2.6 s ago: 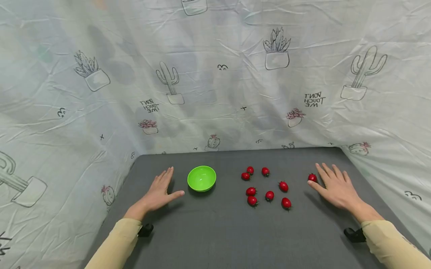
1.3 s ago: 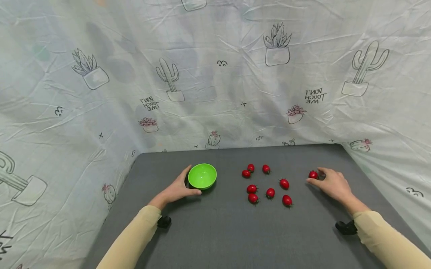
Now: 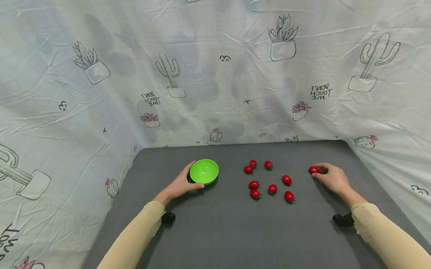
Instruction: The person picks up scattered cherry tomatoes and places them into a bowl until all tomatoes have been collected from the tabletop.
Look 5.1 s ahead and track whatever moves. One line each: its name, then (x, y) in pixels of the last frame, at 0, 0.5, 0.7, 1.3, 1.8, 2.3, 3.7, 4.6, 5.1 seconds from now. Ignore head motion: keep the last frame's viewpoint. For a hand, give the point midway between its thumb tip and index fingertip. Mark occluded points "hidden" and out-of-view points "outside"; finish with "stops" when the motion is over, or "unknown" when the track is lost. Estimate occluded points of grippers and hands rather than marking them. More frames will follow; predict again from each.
red cherry tomato: (313, 170) (312, 170) (307, 165) (270, 155) (249, 154) (231, 155) (206, 168) (206, 175) (206, 175)
right hand: (314, 172) (313, 171) (306, 166) (270, 155) (248, 154) (229, 156) (204, 169) (204, 168) (209, 163)

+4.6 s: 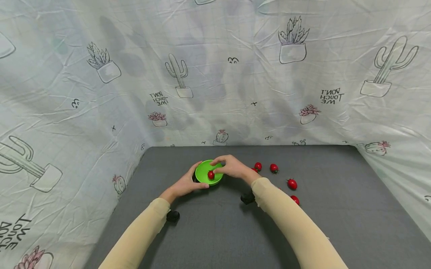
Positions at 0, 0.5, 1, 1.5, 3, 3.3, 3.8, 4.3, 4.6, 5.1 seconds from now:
right hand: (210, 169) (214, 164) (233, 159) (258, 161) (294, 179) (293, 183) (291, 185) (291, 184) (291, 185) (290, 178)

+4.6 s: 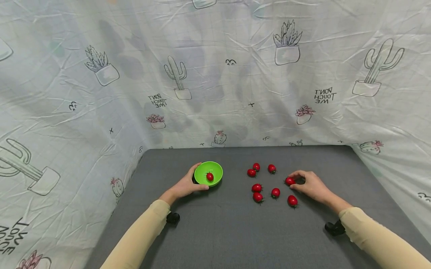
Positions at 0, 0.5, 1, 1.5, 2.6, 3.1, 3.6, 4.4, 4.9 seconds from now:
red cherry tomato: (290, 182) (289, 175) (279, 166) (265, 157) (234, 152) (223, 155) (216, 159) (214, 164) (213, 178)
right hand: (289, 183) (287, 176) (278, 166) (264, 158) (231, 153) (220, 156) (213, 160) (211, 165) (213, 165)

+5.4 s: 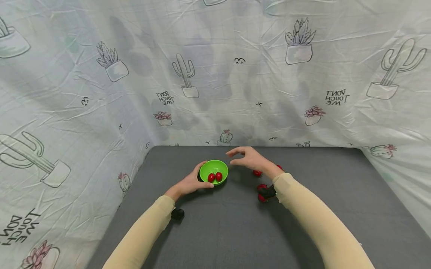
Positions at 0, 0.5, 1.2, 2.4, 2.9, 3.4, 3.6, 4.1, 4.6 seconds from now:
right hand: (227, 159) (242, 158) (263, 160) (291, 176) (296, 184) (298, 199) (298, 203) (297, 204) (296, 206)

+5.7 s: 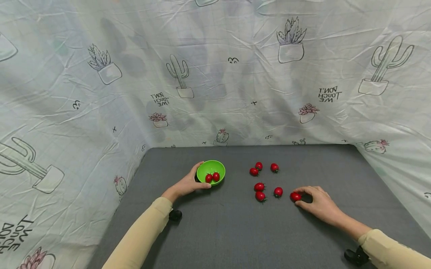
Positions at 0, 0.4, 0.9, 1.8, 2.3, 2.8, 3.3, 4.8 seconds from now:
red cherry tomato: (296, 197) (295, 195) (293, 189) (275, 160) (259, 151) (244, 147) (230, 149) (213, 161)
right hand: (294, 198) (293, 197) (292, 191) (274, 160) (258, 152) (242, 148) (229, 149) (210, 162)

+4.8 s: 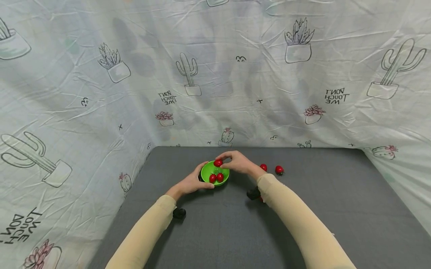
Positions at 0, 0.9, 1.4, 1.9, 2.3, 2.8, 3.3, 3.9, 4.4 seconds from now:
red cherry tomato: (218, 163) (213, 171) stops
right hand: (216, 164) (215, 165) (218, 161) (229, 157) (245, 156) (261, 156) (271, 156) (282, 157) (283, 161)

